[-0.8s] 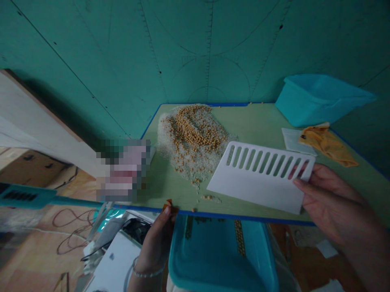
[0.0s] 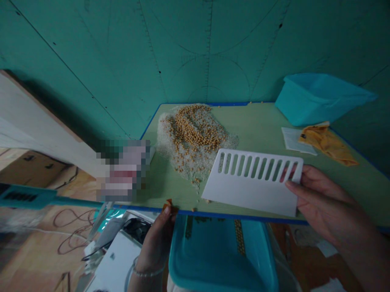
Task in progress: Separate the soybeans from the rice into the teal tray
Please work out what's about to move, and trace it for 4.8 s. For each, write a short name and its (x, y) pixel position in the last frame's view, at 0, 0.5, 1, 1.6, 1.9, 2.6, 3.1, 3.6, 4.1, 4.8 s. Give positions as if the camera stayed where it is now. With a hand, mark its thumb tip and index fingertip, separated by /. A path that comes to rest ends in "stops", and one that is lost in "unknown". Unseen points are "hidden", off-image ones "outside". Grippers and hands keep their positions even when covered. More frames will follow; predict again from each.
white slotted plastic scraper: (255, 181) (254, 183) (257, 185) (257, 187) (257, 188) (256, 188) (254, 188) (234, 183) (234, 176) (233, 184)
right hand: (282, 178)/(281, 168) (283, 181)/(280, 170) (287, 181)/(282, 169) (287, 181)/(281, 170) (287, 182)/(281, 170) (286, 181)/(281, 171) (282, 180)/(279, 170) (262, 176)/(259, 167) (262, 172)/(262, 163) (262, 175)/(258, 168)

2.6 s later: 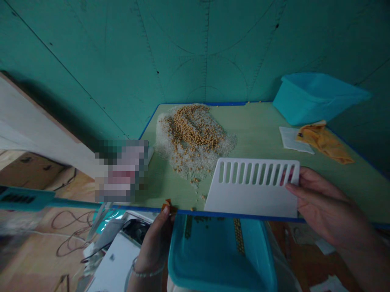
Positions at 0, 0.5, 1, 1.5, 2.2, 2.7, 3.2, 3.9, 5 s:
white slotted plastic scraper: (254, 187) (252, 188) (232, 183) (232, 176) (231, 184) (237, 187) (244, 184) (252, 175) (249, 179)
left hand: (171, 207)/(177, 205) (172, 207)/(178, 206) (172, 207)/(175, 198) (172, 207)/(178, 203) (171, 207)/(175, 198) (171, 204)/(167, 200) (170, 202)/(170, 200) unknown
right hand: (283, 180)/(278, 170) (280, 179)/(276, 170) (260, 175)/(257, 166) (260, 172)/(260, 163) (260, 175)/(256, 167) (268, 178)/(263, 172) (280, 175)/(276, 170) (284, 168)/(282, 163) (279, 172)/(275, 163)

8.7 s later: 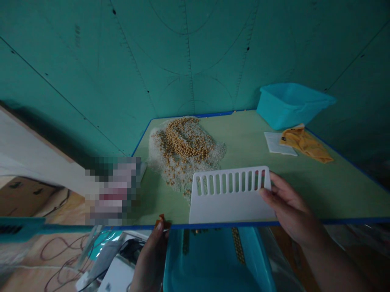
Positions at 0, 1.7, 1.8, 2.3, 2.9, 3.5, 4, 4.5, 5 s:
white slotted plastic scraper: (232, 196) (236, 177) (235, 177) (228, 171) (221, 172) (221, 170) (219, 170) (215, 173) (216, 179)
left hand: (165, 220)/(165, 215) (165, 219)/(165, 210) (163, 218)/(162, 207) (168, 219)/(169, 213) (167, 219)/(164, 216) stops
right hand: (260, 187)/(251, 171) (267, 180)/(263, 167) (267, 180)/(263, 167) (255, 169)/(255, 158) (245, 167)/(244, 156) (246, 166)/(244, 155) (242, 165)/(241, 155) (238, 167)/(236, 158) (240, 171)/(237, 160)

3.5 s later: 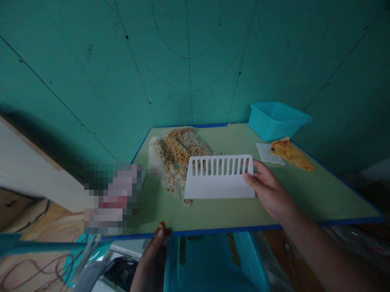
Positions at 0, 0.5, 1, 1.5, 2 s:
white slotted plastic scraper: (220, 177) (218, 177) (215, 180) (216, 185) (217, 188)
right hand: (242, 173)/(240, 163) (239, 172)/(238, 163) (235, 174)/(234, 166) (238, 178)/(235, 168) (238, 180)/(235, 170)

